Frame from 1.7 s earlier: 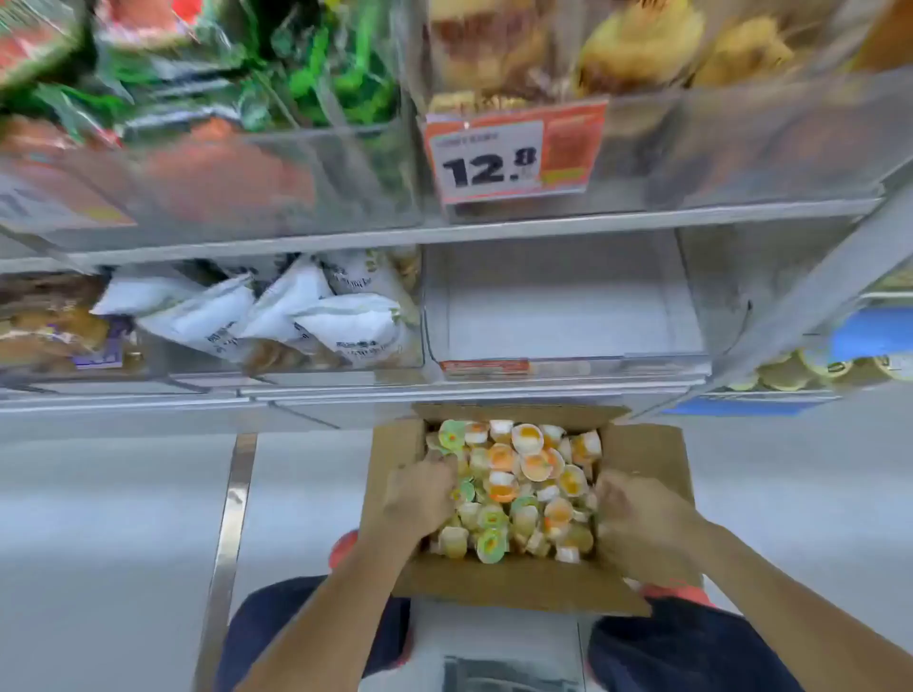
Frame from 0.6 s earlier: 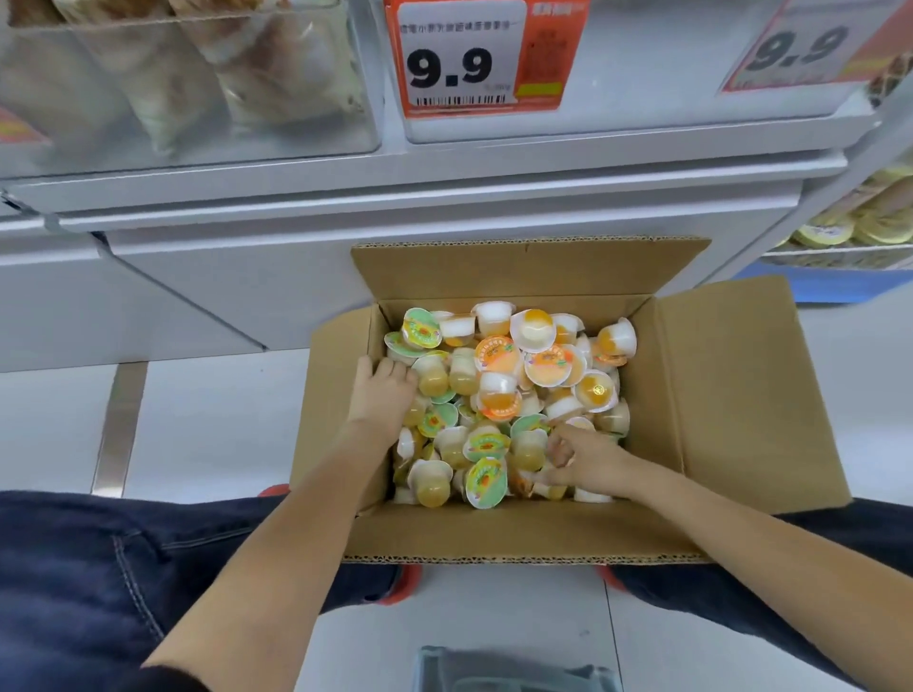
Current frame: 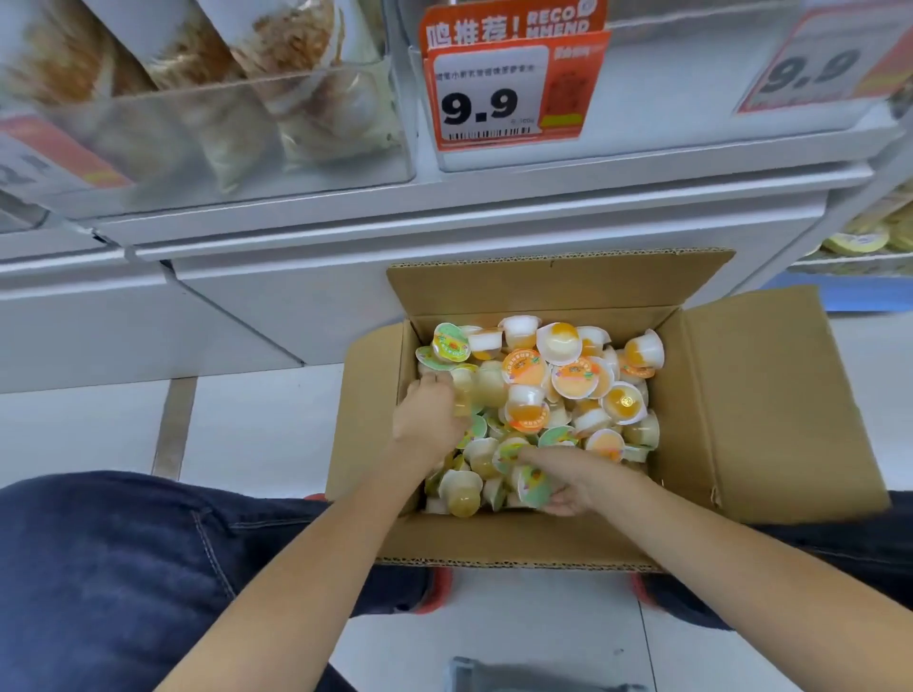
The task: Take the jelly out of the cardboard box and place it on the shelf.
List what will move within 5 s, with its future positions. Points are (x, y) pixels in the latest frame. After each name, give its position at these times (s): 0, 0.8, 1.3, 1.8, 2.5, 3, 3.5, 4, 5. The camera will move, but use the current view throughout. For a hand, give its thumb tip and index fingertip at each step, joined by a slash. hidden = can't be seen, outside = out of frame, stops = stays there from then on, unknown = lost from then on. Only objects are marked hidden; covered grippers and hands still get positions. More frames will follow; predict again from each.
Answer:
pair of yellow jelly cups: (525, 478) (553, 259) (582, 236) (643, 149) outside outside stops
left hand: (469, 415)/(450, 385) (517, 203)/(586, 237) (581, 225)/(607, 237) (579, 107)/(590, 160) (455, 106)/outside (458, 109)/outside (447, 122)/(448, 15) (477, 252)/(458, 217) (491, 503)/(469, 458)
right hand: (506, 455)/(524, 466) (553, 288)/(546, 197) (564, 293)/(551, 175) (595, 227)/(612, 95) outside outside outside (631, 264)/(644, 224) (539, 479)/(507, 450)

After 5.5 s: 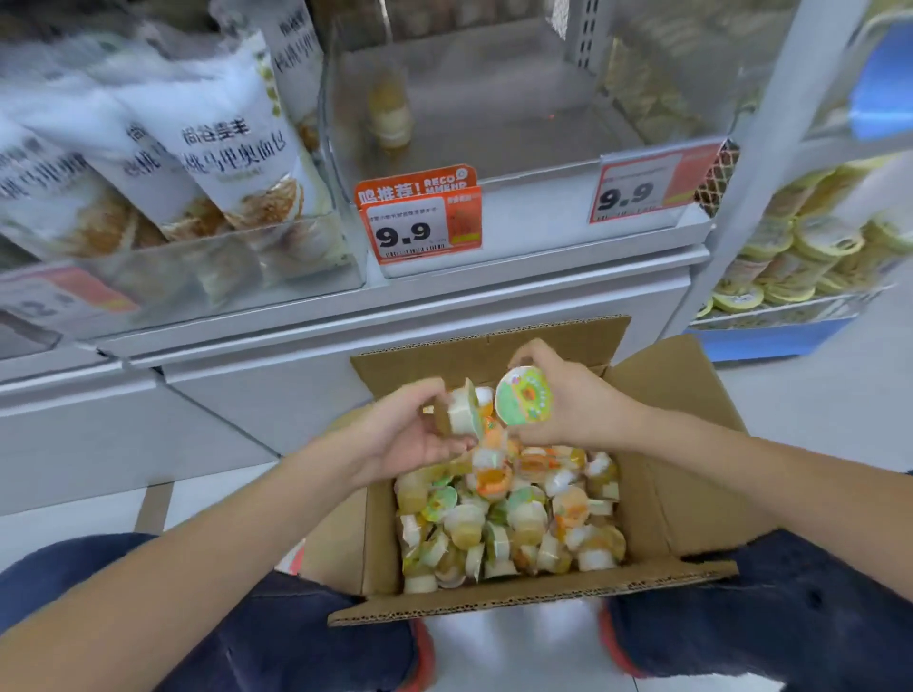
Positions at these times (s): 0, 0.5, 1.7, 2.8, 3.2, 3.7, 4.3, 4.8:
pair of yellow jelly cups: (492, 404) (509, 324) (420, 108) (393, 146) stops
left hand: (454, 407)/(469, 409) (494, 307)/(520, 317) (406, 235)/(396, 209) (398, 226)/(392, 209) (438, 308)/(430, 286) (447, 516)/(447, 494) (488, 513)/(449, 524) (480, 517)/(466, 519)
right hand: (505, 435)/(512, 376) (483, 375)/(484, 289) (387, 133)/(412, 83) (384, 173)/(395, 100) (466, 174)/(455, 127) (535, 468)/(531, 444) (504, 523)/(536, 489) (515, 490)/(547, 466)

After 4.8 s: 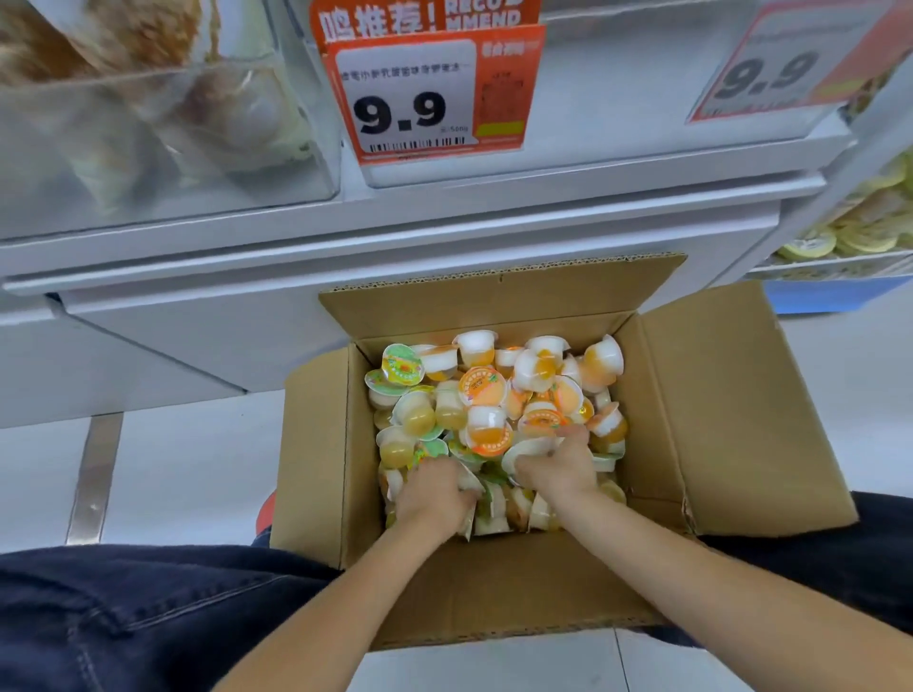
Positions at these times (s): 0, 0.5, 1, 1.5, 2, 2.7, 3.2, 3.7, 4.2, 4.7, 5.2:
pair of yellow jelly cups: (499, 465) (576, 260) (549, 182) (533, 218) (539, 222) (393, 8) (388, 15) (383, 2) stops
left hand: (475, 484)/(458, 483) (524, 343)/(539, 228) (500, 158)/(563, 161) (543, 140)/(580, 192) (541, 188)/(575, 224) (348, 136)/(389, 121) (342, 153)/(384, 121) (352, 163)/(381, 130) (410, 421)/(432, 415) (410, 472)/(439, 432) (406, 506)/(430, 460)
right hand: (517, 458)/(554, 429) (631, 200)/(585, 213) (523, 223)/(509, 124) (504, 305)/(484, 146) (515, 311)/(483, 156) (384, 63)/outside (371, 78)/outside outside (535, 447)/(535, 394) (520, 448)/(525, 458) (493, 456)/(537, 452)

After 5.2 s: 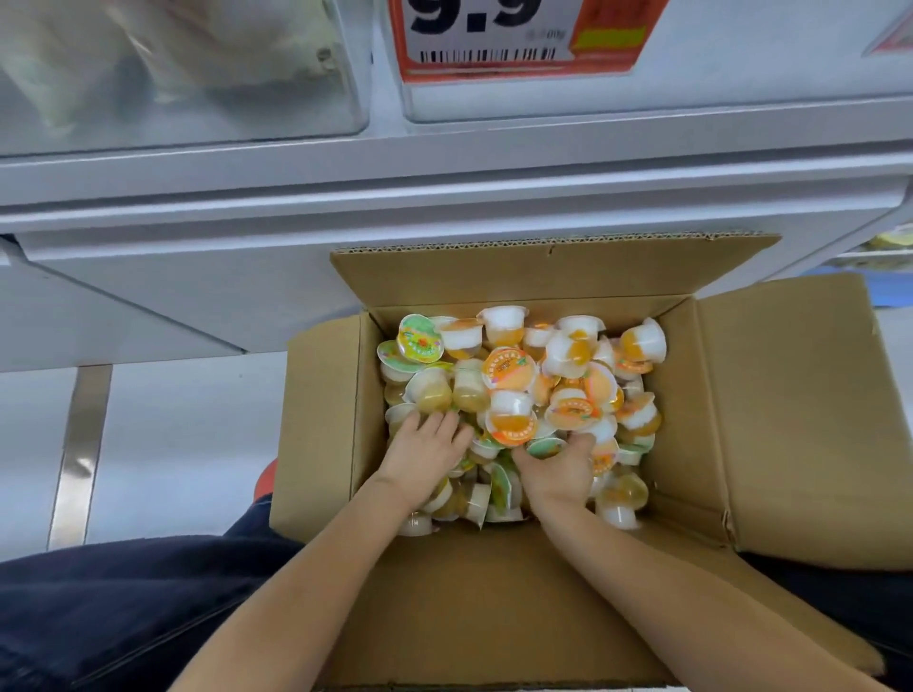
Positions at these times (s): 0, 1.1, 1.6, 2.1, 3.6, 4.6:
pair of yellow jelly cups: (542, 451) (638, 206) (695, 150) (723, 158) outside outside
left hand: (415, 490)/(443, 443) (570, 130)/(605, 206) (677, 75)/(678, 143) (742, 179)/(733, 156) (471, 39)/outside (498, 74)/(526, 10)
right hand: (512, 443)/(560, 442) (742, 121)/(682, 141) (629, 201)/(707, 4) (618, 273)/(654, 56) outside unknown

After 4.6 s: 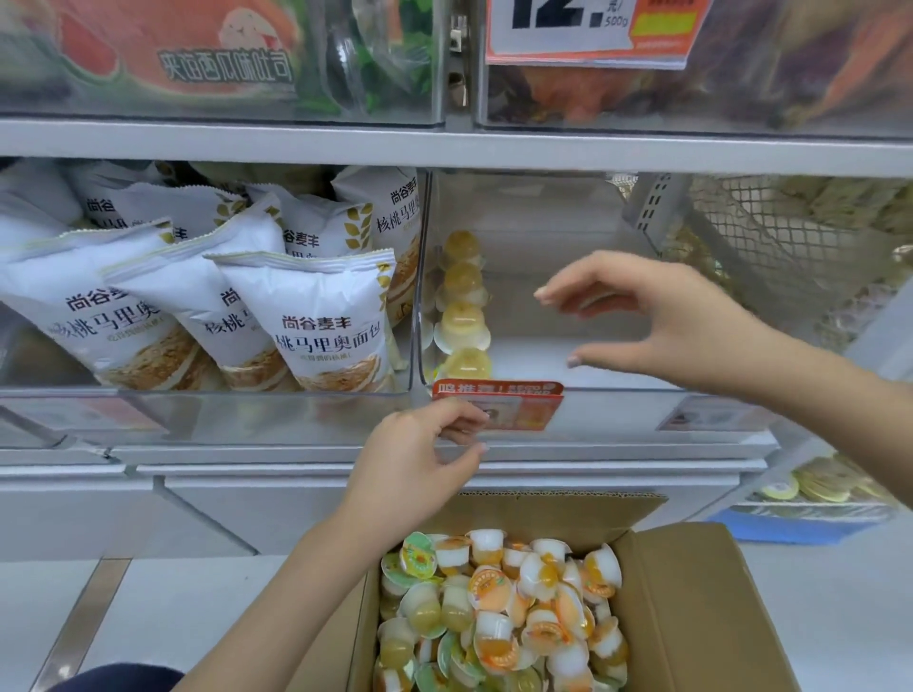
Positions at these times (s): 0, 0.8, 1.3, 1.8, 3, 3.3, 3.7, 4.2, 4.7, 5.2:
pair of yellow jelly cups: hidden hidden (439, 596) (423, 618) (559, 656) (631, 672) (601, 514) (534, 243) (514, 258) (512, 256)
left hand: (480, 445)/(492, 422) (432, 652)/(431, 628) (474, 595)/(452, 599) (433, 668)/(421, 625) (551, 679)/(568, 640) (624, 659)/(641, 651) (558, 512)/(559, 493) (477, 388)/(477, 402) (472, 381)/(480, 402) (469, 380)/(477, 402)
right hand: (565, 362)/(541, 301) (530, 660)/(526, 635) (504, 615)/(501, 599) (455, 561)/(405, 530) outside/(537, 590) outside/(583, 578) (556, 561)/(564, 461) (511, 273)/(532, 229) (498, 283)/(517, 237) (497, 282)/(517, 224)

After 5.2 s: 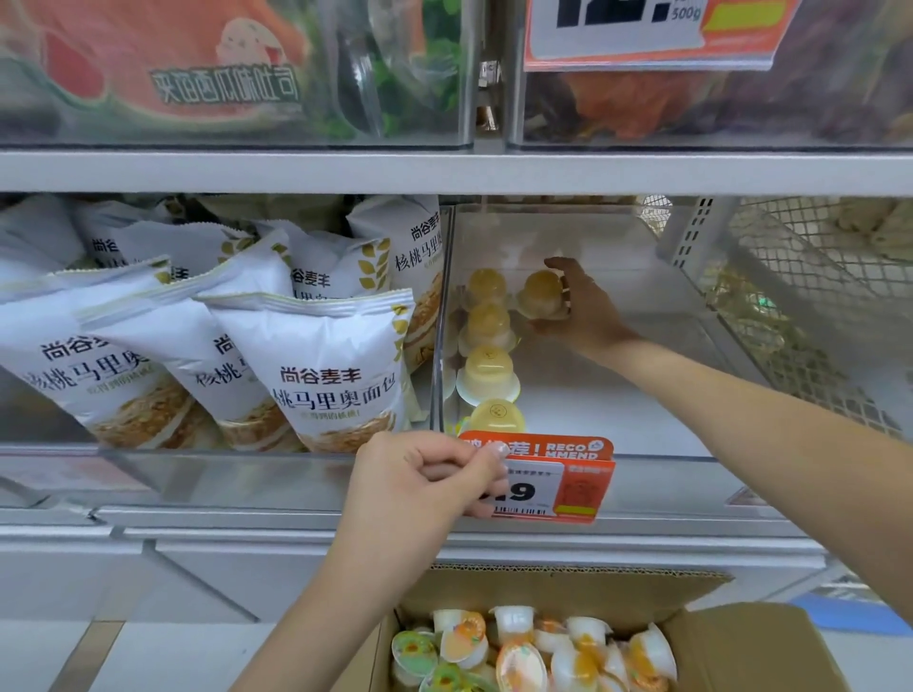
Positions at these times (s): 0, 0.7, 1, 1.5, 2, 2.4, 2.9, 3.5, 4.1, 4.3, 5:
pair of yellow jelly cups: hidden hidden hidden hidden outside outside (634, 633) (645, 646) (722, 365) (587, 315) (548, 329)
left hand: (499, 442)/(509, 471) (518, 674)/(510, 639) outside/(449, 689) outside outside (477, 619)/(469, 648) (594, 595)/(653, 639) (681, 663)/(684, 627) (545, 527)/(523, 520) (540, 521)/(511, 506) (534, 512)/(510, 485)
right hand: (524, 324)/(545, 262) outside/(612, 661) outside outside outside outside (668, 686)/(658, 567) outside/(604, 557) (666, 383)/(692, 310) (556, 347)/(577, 293) (527, 359)/(547, 306)

